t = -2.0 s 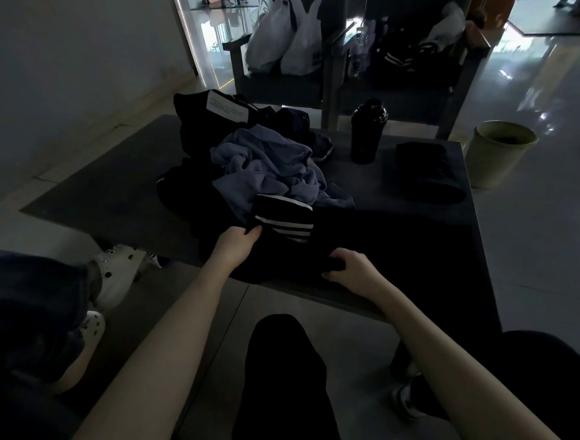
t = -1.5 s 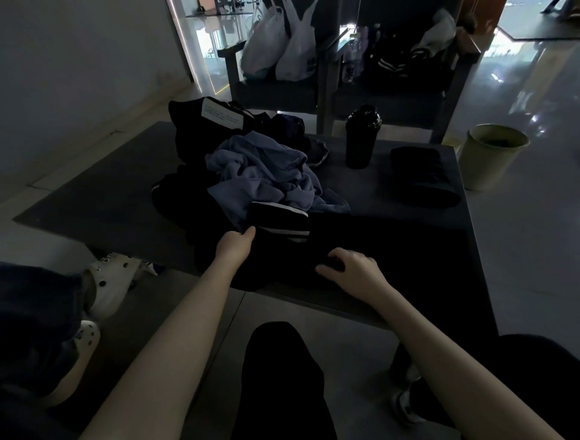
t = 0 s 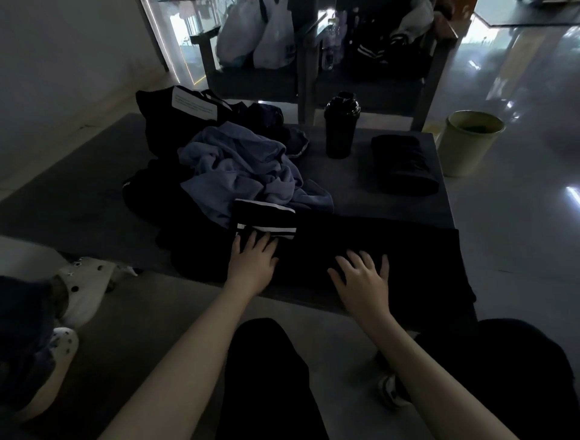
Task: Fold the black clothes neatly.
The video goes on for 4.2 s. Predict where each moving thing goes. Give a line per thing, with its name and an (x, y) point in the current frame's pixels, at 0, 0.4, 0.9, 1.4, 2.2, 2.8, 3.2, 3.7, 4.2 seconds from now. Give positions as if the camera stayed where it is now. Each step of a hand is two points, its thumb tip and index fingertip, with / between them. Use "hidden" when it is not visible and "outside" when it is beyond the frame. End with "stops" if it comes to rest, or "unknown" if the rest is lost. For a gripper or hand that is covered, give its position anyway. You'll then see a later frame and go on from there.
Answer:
black T-shirt with white stripes: (344, 259) (345, 257) (346, 254) (348, 255) (351, 255) (357, 254) (340, 255) (336, 251) (336, 251)
left hand: (275, 254)/(275, 233) (321, 263)/(310, 245) (341, 257)/(336, 235) (340, 258)/(337, 236) (347, 264)/(341, 239) (351, 257)/(343, 237) (338, 251)/(339, 238) (326, 239)/(336, 242) (326, 252)/(326, 234)
right hand: (332, 273)/(340, 267) (360, 273)/(366, 267) (436, 254)/(457, 248) (434, 260)/(445, 267) (443, 260)/(444, 269) (429, 223)/(446, 221) (378, 259)/(383, 233) (342, 259)/(383, 238) (374, 232)/(383, 229)

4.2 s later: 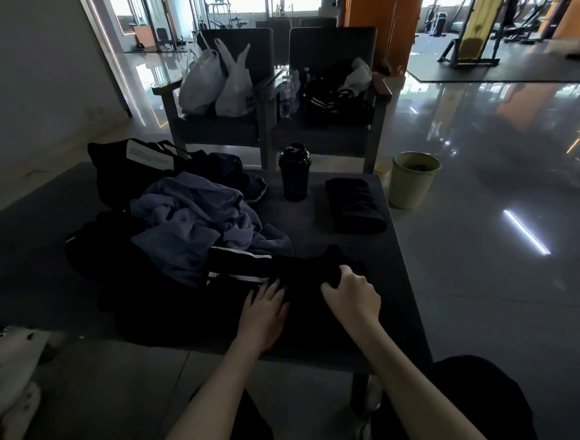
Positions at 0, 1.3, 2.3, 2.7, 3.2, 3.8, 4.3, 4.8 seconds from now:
black T-shirt with white stripes: (295, 298) (333, 306) (288, 300) (284, 299) (296, 304) (307, 303) stops
left hand: (285, 298)/(285, 279) (296, 304)/(292, 282) (277, 276)/(268, 296) (265, 282)/(262, 280) (281, 298)/(280, 272) (298, 301)/(294, 278) (307, 291)/(288, 274) (292, 294)/(262, 278)
right hand: (327, 277)/(337, 272) (385, 283)/(393, 277) (305, 277)/(308, 254) (300, 285)/(307, 257) (306, 295)/(312, 269) (317, 292)/(315, 258) (315, 291)/(317, 266) (316, 296)/(326, 270)

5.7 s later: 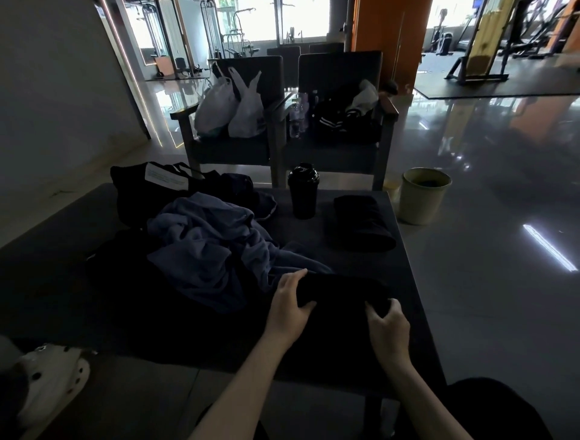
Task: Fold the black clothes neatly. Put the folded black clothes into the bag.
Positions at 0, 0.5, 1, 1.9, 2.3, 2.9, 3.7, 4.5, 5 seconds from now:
black T-shirt with white stripes: (337, 322) (329, 327) (335, 331) (372, 224) (363, 220) (359, 224) (361, 219) stops
black T-shirt with striped sleeves and small logo: (172, 325) (172, 325) (172, 325) (172, 325) (172, 325) (172, 325) (172, 325) (170, 323) (164, 317)
left hand: (314, 301)/(305, 269) (314, 309)/(303, 288) (319, 316)/(292, 287) (343, 217)/(336, 197) (343, 206)/(332, 197) (342, 219)/(331, 210) (240, 256)/(235, 240) (147, 295)/(148, 299) (148, 267)/(155, 272)
right hand: (370, 300)/(374, 304) (350, 312)/(361, 291) (352, 325)/(364, 297) (389, 220)/(402, 195) (377, 203)/(387, 189) (365, 215)/(367, 207) (281, 269)/(281, 250) (174, 345)/(182, 301) (169, 289)/(173, 286)

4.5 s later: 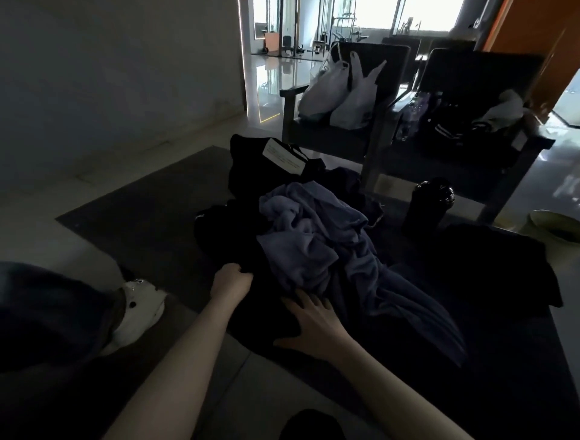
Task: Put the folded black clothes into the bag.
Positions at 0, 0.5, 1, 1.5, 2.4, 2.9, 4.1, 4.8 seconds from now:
black T-shirt with striped sleeves and small logo: (263, 308) (266, 302) (314, 270) (408, 281) (375, 332) (403, 361) (446, 349) (522, 359)
left hand: (249, 273)/(250, 278) (267, 251)/(273, 258) (282, 297)/(267, 282) (300, 290)/(292, 280) (354, 320)/(354, 308) (445, 289)/(446, 302) (407, 213)/(403, 224) (438, 204)/(429, 234)
right hand: (275, 341)/(281, 292) (280, 279)/(281, 276) (370, 230)/(362, 224) (543, 222)/(541, 228) (444, 339)/(440, 340) (428, 334)/(431, 306) outside/(577, 362) outside

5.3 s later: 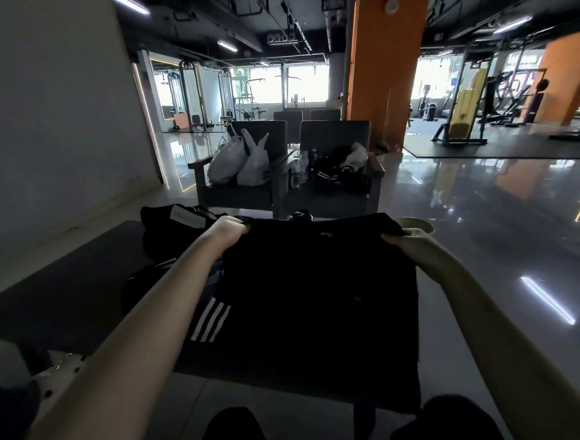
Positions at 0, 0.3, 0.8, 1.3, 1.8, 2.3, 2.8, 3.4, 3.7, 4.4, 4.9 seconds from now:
black T-shirt with striped sleeves and small logo: (317, 295) (307, 306) (315, 327) (326, 326) (314, 314) (329, 338) (331, 339) (338, 315) (322, 298) (305, 285) (299, 308)
left hand: (247, 233)/(249, 238) (282, 237)/(288, 247) (266, 302)/(273, 295) (281, 338)/(282, 321) (285, 257)/(290, 256) (293, 298)/(296, 295) (309, 267)/(313, 268) (255, 227)/(259, 232) (246, 218)/(250, 221) (255, 224)/(247, 229) (258, 257)/(252, 260)
right hand: (380, 236)/(375, 240) (342, 242)/(334, 251) (317, 276)/(316, 271) (328, 263)/(329, 260) (333, 252)/(331, 251) (343, 252)/(345, 253) (341, 268)/(340, 270) (377, 227)/(381, 234) (366, 217)/(369, 228) (342, 227)/(347, 233) (326, 259)/(328, 248)

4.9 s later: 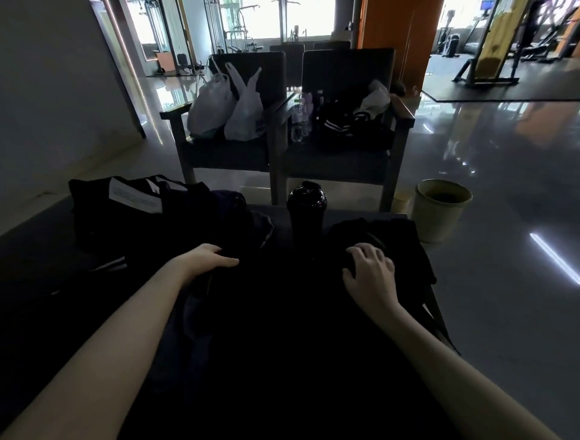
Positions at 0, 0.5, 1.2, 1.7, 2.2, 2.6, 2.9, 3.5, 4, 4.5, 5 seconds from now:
black T-shirt with striped sleeves and small logo: (304, 345) (276, 351) (307, 368) (313, 346) (324, 350) (329, 361) (328, 363) (326, 364) (301, 364) (281, 357) (280, 360)
left hand: (240, 263)/(232, 262) (188, 257)/(177, 253) (303, 296)/(303, 279) (344, 294)/(337, 275) (344, 292)/(335, 278) (365, 241)/(359, 265) (354, 262)/(355, 256) (362, 258)/(356, 241) (324, 278)/(318, 268) (221, 267)/(204, 270) (184, 281)/(168, 275)
right hand: (346, 267)/(348, 247) (319, 326)/(323, 300) (396, 289)/(418, 275) (403, 258)/(402, 256) (426, 269)/(430, 267) (382, 316)/(367, 299) (384, 333)/(383, 319) (376, 321)/(382, 326) (339, 326)/(333, 295) (300, 290)/(297, 270) (260, 275)/(259, 276)

